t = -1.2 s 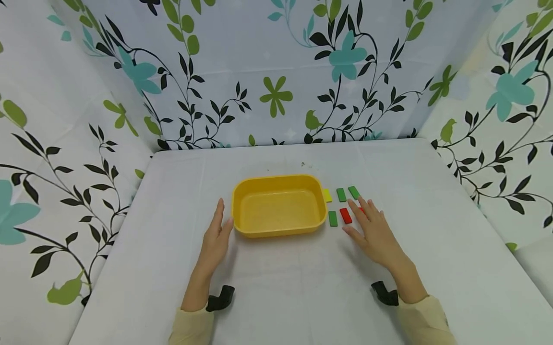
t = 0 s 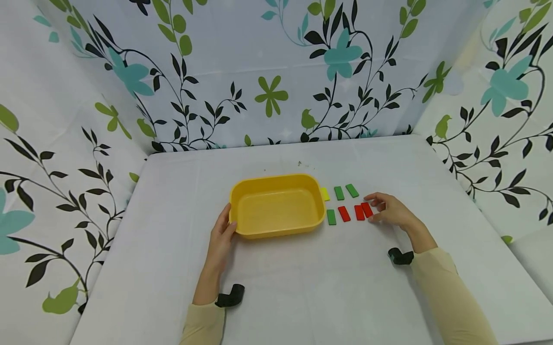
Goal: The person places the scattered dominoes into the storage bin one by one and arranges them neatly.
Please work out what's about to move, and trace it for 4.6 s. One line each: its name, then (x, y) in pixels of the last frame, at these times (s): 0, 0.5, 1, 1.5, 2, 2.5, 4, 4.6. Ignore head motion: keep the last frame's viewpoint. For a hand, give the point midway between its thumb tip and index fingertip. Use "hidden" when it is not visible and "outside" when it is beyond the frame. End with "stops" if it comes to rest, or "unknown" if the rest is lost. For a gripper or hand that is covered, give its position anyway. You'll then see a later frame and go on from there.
red domino: (366, 209) (366, 209) (368, 207) (359, 194) (319, 183) (275, 191) (246, 215) (245, 216)
right hand: (361, 209) (361, 210) (361, 208) (353, 195) (314, 184) (270, 192) (242, 215) (247, 208)

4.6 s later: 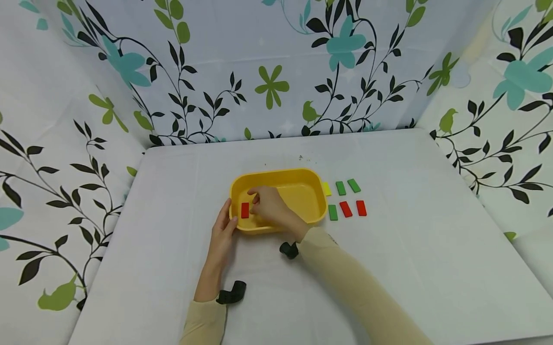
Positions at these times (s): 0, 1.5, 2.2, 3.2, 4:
red domino: (361, 208) (361, 208) (361, 206) (302, 178) (253, 198)
right hand: (246, 202) (355, 207) (356, 207) (299, 180) (249, 199)

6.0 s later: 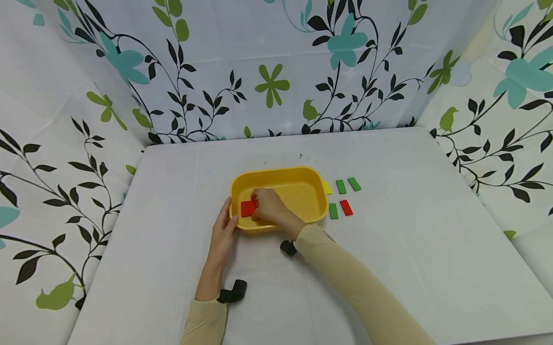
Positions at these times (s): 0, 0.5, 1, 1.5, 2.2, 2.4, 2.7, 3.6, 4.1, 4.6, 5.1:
red domino: (346, 208) (346, 208) (346, 208) (346, 208) (347, 206) (347, 205) (348, 194) (287, 181) (267, 189) (260, 197) (260, 203)
right hand: (248, 208) (264, 194) (322, 186) (340, 202) (341, 208) (341, 206) (341, 195) (282, 182) (262, 191) (255, 198) (255, 205)

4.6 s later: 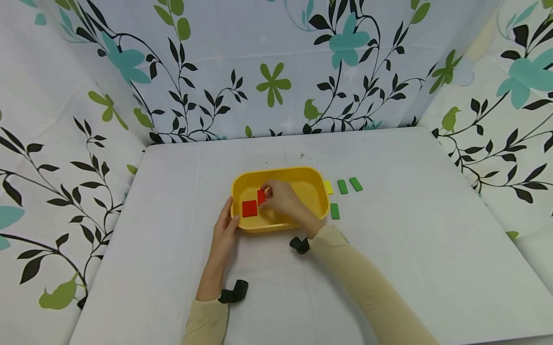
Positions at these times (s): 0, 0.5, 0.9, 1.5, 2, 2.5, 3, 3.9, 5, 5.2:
green domino: (334, 211) (334, 211) (334, 211) (334, 211) (334, 211) (334, 211) (334, 211) (334, 211) (342, 196) (346, 185)
right hand: (256, 198) (255, 205) (256, 207) (256, 207) (257, 207) (257, 206) (293, 180) (332, 210) (338, 198) (340, 187)

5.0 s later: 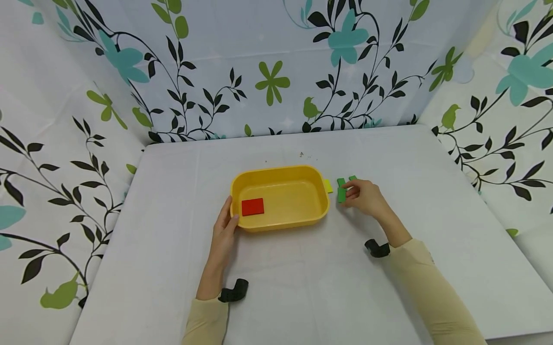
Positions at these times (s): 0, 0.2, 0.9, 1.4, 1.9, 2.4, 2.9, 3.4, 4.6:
green domino: (341, 195) (345, 183) (305, 175) (278, 185) (267, 196) (267, 200) stops
right hand: (337, 196) (339, 185) (302, 177) (274, 186) (264, 197) (263, 203) stops

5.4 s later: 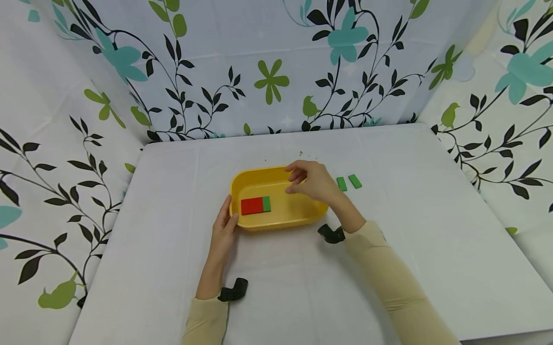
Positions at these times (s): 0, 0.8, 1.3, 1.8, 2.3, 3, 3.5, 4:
green domino: (355, 181) (355, 181) (355, 181) (356, 181) (355, 180) (352, 170) (331, 166) (297, 177)
right hand: (282, 181) (352, 172) (351, 179) (350, 181) (350, 180) (348, 171) (327, 167) (295, 178)

